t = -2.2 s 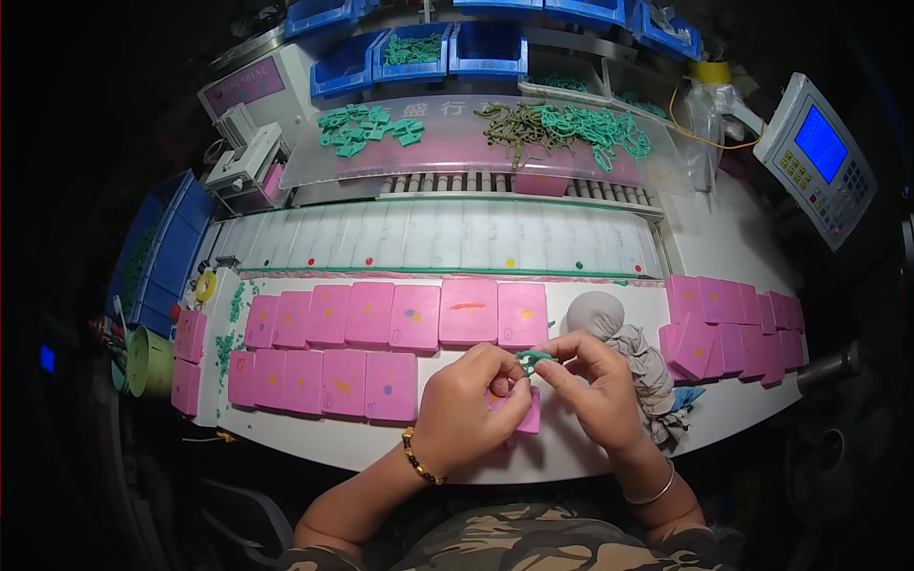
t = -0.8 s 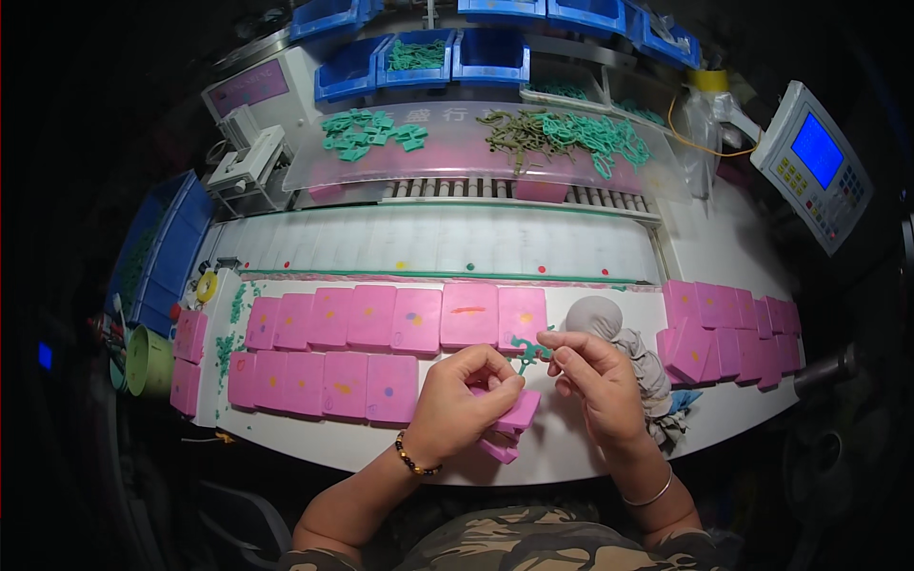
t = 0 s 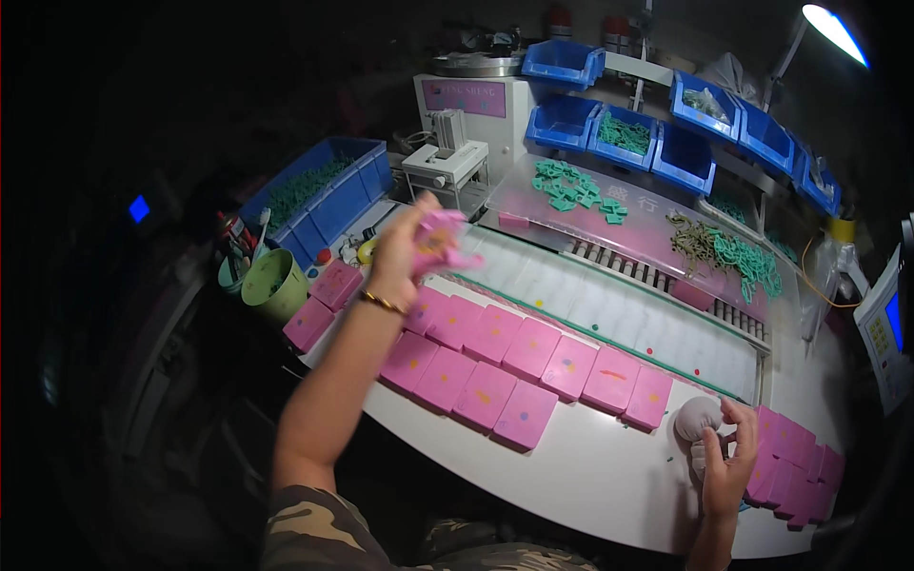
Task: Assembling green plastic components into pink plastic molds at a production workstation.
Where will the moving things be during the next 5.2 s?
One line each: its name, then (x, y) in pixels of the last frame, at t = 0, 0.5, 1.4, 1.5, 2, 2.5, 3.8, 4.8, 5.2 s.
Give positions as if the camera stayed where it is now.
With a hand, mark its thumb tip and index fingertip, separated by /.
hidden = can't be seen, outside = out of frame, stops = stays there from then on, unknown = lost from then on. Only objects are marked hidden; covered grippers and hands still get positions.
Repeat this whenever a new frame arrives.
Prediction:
pink rubber mold: (441, 243) (665, 395) (712, 389) (707, 378) (732, 398) (553, 282) (483, 230) stops
pink rubber mold: (526, 415) (526, 415) (526, 415) (526, 415) (526, 415) (526, 415) (644, 434) (631, 457) (622, 457)
gray cloth powder pouch: (701, 433) (699, 425) (704, 433) (709, 432) (730, 442) stops
left hand: (424, 197)/(438, 207) (616, 354)/(624, 368) (614, 343)/(623, 356) (608, 328)/(636, 356) (642, 425)/(647, 395) (536, 298)/(520, 277) (640, 485)/(671, 400) (641, 393)/(659, 424) (627, 394)/(636, 406)
right hand: (707, 437)/(722, 405) (693, 466)/(722, 401) (704, 475)/(704, 431) (710, 468)/(720, 424) (656, 450)/(673, 423) (573, 458)/(589, 408) (621, 472)/(672, 405) (630, 472)/(661, 394) (639, 456)/(661, 408)

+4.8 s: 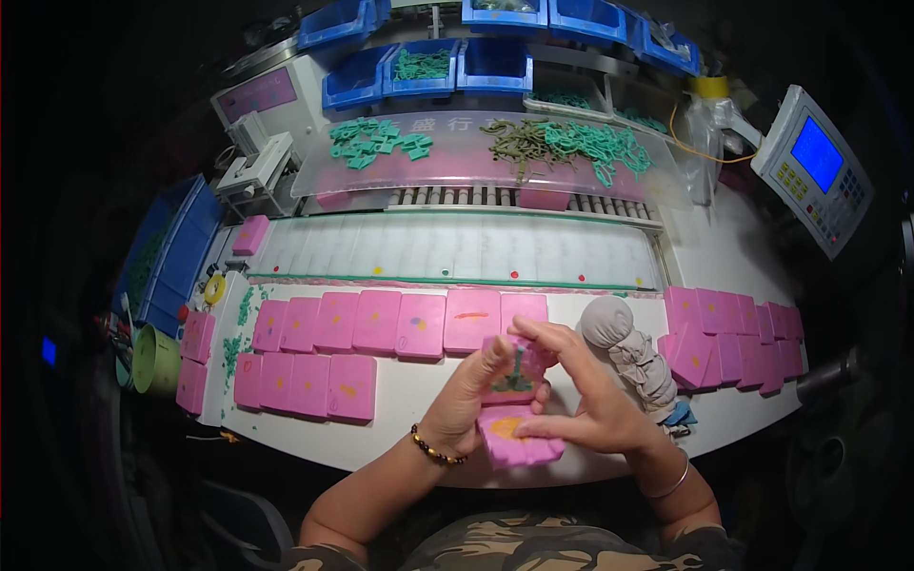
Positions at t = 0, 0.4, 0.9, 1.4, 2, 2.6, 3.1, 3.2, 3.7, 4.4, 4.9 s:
pink rubber mold: (517, 405) (508, 407) (502, 392) (497, 381) (523, 410) (536, 401) (516, 390) (511, 395) (516, 420) (517, 409) (522, 413)
small green molded piece: (514, 375) (508, 383) (502, 384) (516, 380) (528, 357) (545, 363) (534, 361) (542, 354) (538, 357) (540, 358) (545, 353)
left hand: (493, 334)/(543, 355) (490, 336)/(508, 345) (475, 331)/(496, 331) (454, 308)/(488, 316) (526, 369)/(518, 359) (536, 374)/(532, 369) (521, 372)/(524, 345) (510, 369)/(510, 334) (523, 388)/(522, 365) (522, 380)/(516, 364) (527, 386)/(519, 373)
right hand: (522, 423)/(520, 326) (527, 400)/(523, 344) (522, 390)/(524, 375) (532, 390)/(540, 377) (559, 356)/(560, 330) (561, 353)/(567, 350) (558, 349)/(556, 353) (566, 344)/(564, 349) (563, 351)/(563, 351) (566, 355)/(563, 349) (569, 359)/(572, 348)

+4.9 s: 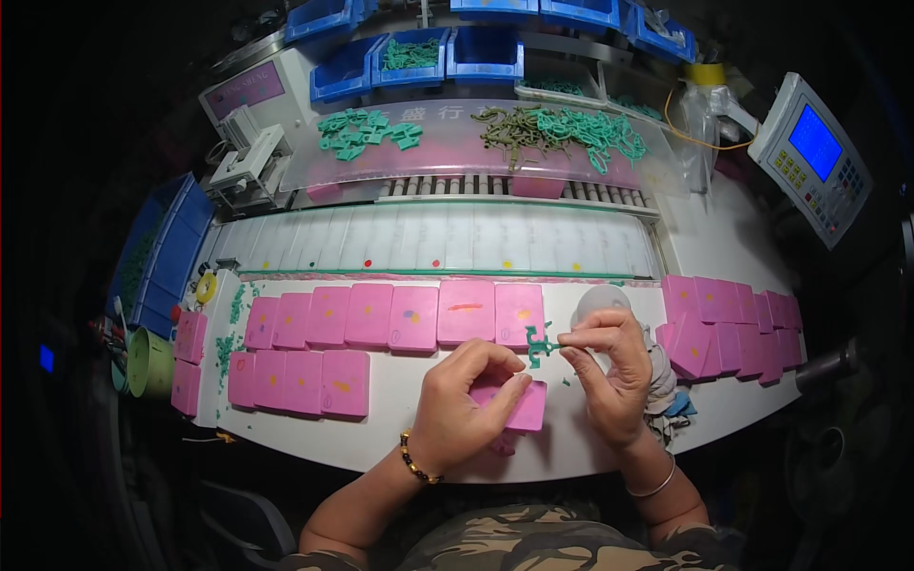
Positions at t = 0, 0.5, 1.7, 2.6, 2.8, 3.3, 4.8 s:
pink rubber mold: (517, 408) (518, 409) (513, 410) (513, 424) (514, 415) (464, 406) (481, 351)
small green molded piece: (540, 345) (532, 352) (540, 349) (528, 369) (527, 368) (475, 344) hidden
left hand: (522, 379)/(513, 366) (524, 380)/(516, 370) (514, 376)/(513, 374) (524, 387)/(522, 370) (519, 384)/(517, 366) (462, 356)/(459, 347) (432, 280)/(499, 293)
right hand: (564, 351)/(567, 340) (555, 362)/(560, 349) (561, 357)/(565, 341) (557, 368)/(551, 356) (555, 367)/(549, 354) (555, 363)/(555, 335) (590, 371)/(584, 320)

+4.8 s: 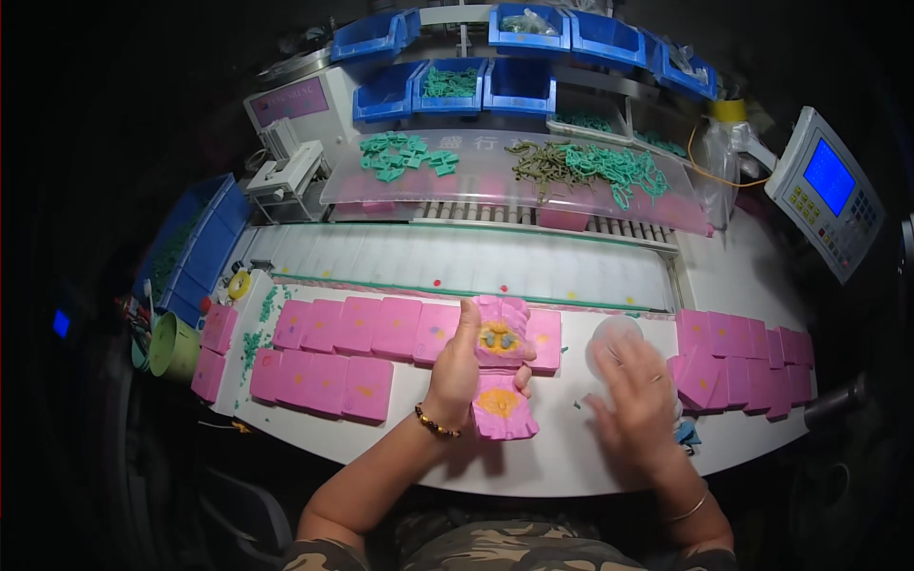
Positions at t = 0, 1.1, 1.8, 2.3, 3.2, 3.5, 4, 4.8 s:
pink rubber mold: (501, 368) (494, 379) (438, 326) (506, 372) (336, 237) (306, 238) (268, 245) (268, 245)
pink rubber mold: (367, 388) (367, 388) (367, 388) (367, 388) (367, 388) (366, 396) (505, 403) (523, 415)
gray cloth powder pouch: (627, 357) (535, 384) (624, 351) (639, 377) stops
left hand: (462, 298)/(523, 316) (457, 315)/(511, 332) (387, 292)/(458, 290) (508, 387)/(520, 357) (351, 249)/(332, 238) (338, 245)/(313, 227) (477, 393)/(500, 368) (528, 456)/(541, 358)
right hand: (602, 395)/(600, 346) (565, 409)/(524, 378) (637, 375)/(618, 331) (538, 397)/(546, 366) (403, 436)/(386, 383) (383, 432)/(374, 392) (522, 440)/(528, 397) (513, 454)/(529, 381)

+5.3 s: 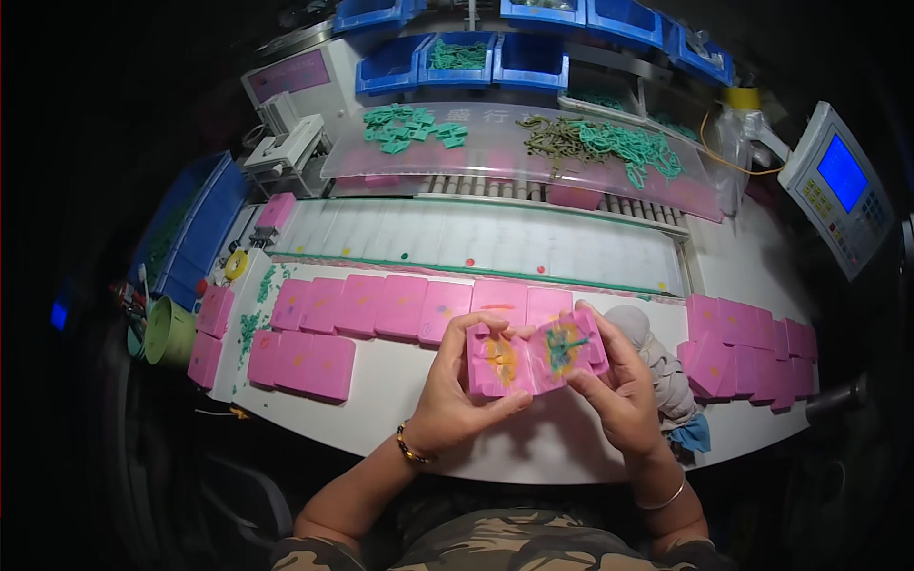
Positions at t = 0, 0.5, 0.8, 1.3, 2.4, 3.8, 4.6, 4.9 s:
pink rubber mold: (534, 357) (546, 385) (512, 406) (517, 389) (517, 424) (529, 420) (528, 438) (535, 429)
small green molded piece: (563, 347) (545, 377) (514, 373) (510, 382) (561, 342) (542, 372) (559, 350) (558, 349)
left hand: (527, 401)/(504, 324) (518, 354)/(542, 353) (500, 333)/(534, 345) (501, 335)/(517, 342) (519, 352)/(536, 365) (534, 390)/(534, 387) (548, 388)/(551, 389) (550, 387)/(551, 384)
right hand: (565, 380)/(578, 311) (561, 385)/(545, 342) (516, 431)/(531, 334) (533, 393)/(531, 370) (583, 349)/(588, 334) (553, 400)/(557, 390) (558, 366)/(558, 356) (555, 367)/(556, 358)

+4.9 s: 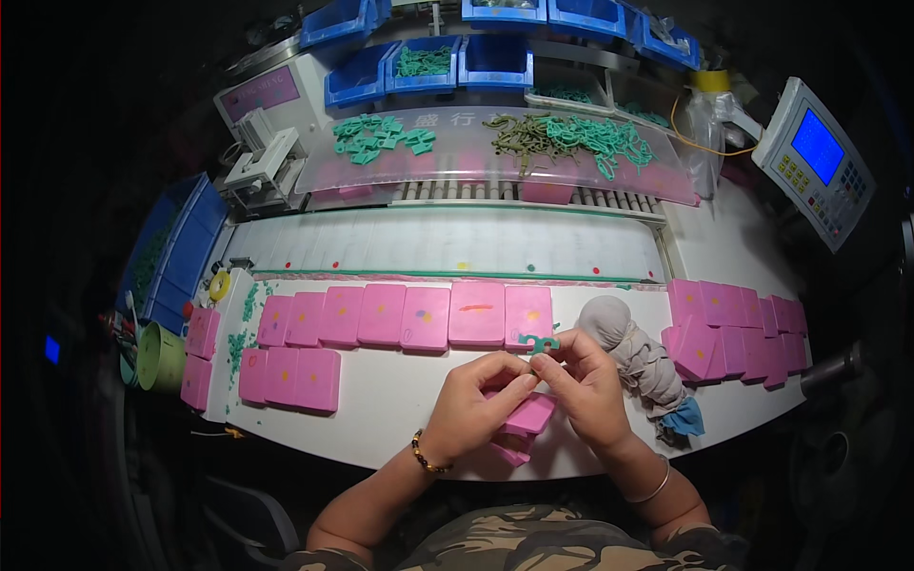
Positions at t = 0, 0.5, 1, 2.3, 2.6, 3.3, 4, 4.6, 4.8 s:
pink rubber mold: hidden hidden hidden hidden (279, 182) (314, 190) (341, 197) (184, 369) (187, 379)
pink rubber mold: (521, 425) (528, 412) (523, 422) (484, 394) stops
small green molded piece: (537, 344) (539, 338) (538, 348) (510, 320) (514, 331) (518, 325) (529, 323) (530, 332) (530, 336)
left hand: (533, 382)/(534, 379) (531, 378)/(533, 372) (524, 369)/(532, 367) (479, 328)/(484, 319) (494, 336)/(493, 331) (349, 223)/(342, 207) (358, 201)/(332, 188) (202, 383)/(178, 364) (205, 399)/(186, 381)
right hand: (536, 363)/(537, 354) (536, 360)/(533, 352) (536, 365)/(536, 355) (512, 340)/(512, 326) (514, 351)/(508, 330) (517, 345)/(516, 325) (527, 343)/(527, 323) (527, 356)/(529, 330) (527, 361)/(528, 334)

